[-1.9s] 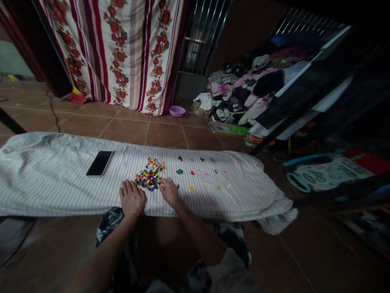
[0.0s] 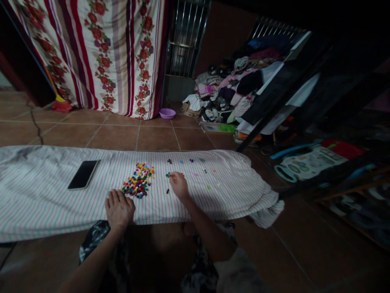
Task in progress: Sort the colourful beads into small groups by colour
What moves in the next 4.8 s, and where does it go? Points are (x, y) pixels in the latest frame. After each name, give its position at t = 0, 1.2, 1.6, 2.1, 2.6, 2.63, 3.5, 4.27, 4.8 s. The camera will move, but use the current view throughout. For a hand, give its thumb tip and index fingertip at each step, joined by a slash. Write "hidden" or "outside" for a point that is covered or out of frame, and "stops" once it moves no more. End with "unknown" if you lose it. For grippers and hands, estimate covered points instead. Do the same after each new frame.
dark brown bead: (170, 176) (171, 161) (171, 161) (170, 162) (170, 162) (170, 162) (170, 162) hidden hidden
black bead: hidden hidden hidden hidden hidden hidden (137, 175) (154, 171) (167, 189)
right hand: (172, 178)/(169, 176) (174, 162)/(170, 161) (168, 165)/(163, 163) (145, 178)/(141, 178) (144, 177)/(139, 179) (143, 177)/(139, 179) (141, 178)/(139, 181) (155, 170)/(152, 171) (168, 192)/(164, 191)

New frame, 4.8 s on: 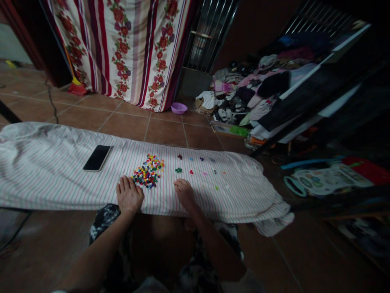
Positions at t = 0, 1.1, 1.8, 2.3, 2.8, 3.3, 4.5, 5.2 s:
right hand: (176, 187)/(172, 185) (173, 189)/(171, 186) (173, 190)/(171, 185) (173, 188)/(171, 183) (173, 186)/(171, 185) (171, 185)/(171, 183) (148, 191)/(145, 185) (147, 189)/(145, 186)

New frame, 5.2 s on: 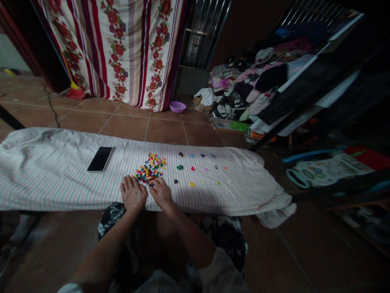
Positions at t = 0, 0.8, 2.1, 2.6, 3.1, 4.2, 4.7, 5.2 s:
black bead: (150, 185) (169, 185) (176, 181) stops
right hand: (151, 187)/(148, 184) (171, 188)/(167, 185) (178, 185)/(176, 178) (175, 184)/(173, 179) (175, 184)/(173, 180) (164, 185)/(160, 182) (155, 182)/(152, 183) (153, 179)/(151, 179)

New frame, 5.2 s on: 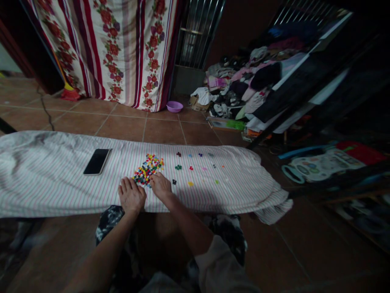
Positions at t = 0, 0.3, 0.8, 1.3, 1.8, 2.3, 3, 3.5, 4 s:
black bead: hidden hidden hidden (147, 178) (159, 176) (174, 179) stops
right hand: (152, 181)/(150, 181) (151, 182)/(148, 181) (150, 181)/(148, 181) (149, 180)/(148, 179) (161, 178)/(159, 175) (175, 181)/(172, 178) (173, 183)/(169, 181) stops

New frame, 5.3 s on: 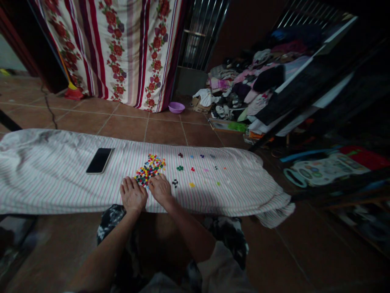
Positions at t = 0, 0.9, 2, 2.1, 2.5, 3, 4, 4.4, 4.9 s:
white bead: (149, 181) (183, 178) (203, 183) (203, 183) (204, 182) (204, 182) hidden hidden hidden
right hand: (149, 183)/(149, 184) (186, 182)/(181, 179) (205, 186)/(202, 183) (205, 186)/(202, 183) (206, 186)/(202, 183) (205, 185)/(203, 182) (204, 183)/(199, 179) (167, 193)/(159, 190) (154, 190)/(148, 188)

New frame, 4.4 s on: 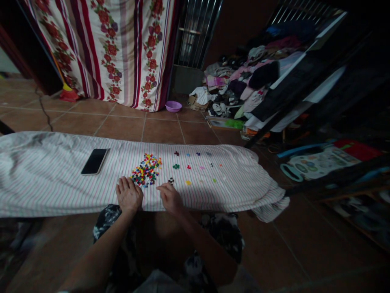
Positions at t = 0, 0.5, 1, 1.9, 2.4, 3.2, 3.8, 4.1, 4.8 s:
pale pink bead: hidden hidden hidden hidden (144, 181) (144, 182) (148, 182) (151, 183) (172, 177)
right hand: (163, 192)/(155, 188) (150, 189)/(144, 187) (150, 184)/(145, 181) (145, 185)/(140, 180) (145, 183)/(141, 181) (145, 183)/(143, 181) (148, 182)/(147, 181) (152, 181)/(153, 181) (176, 177)/(177, 175)

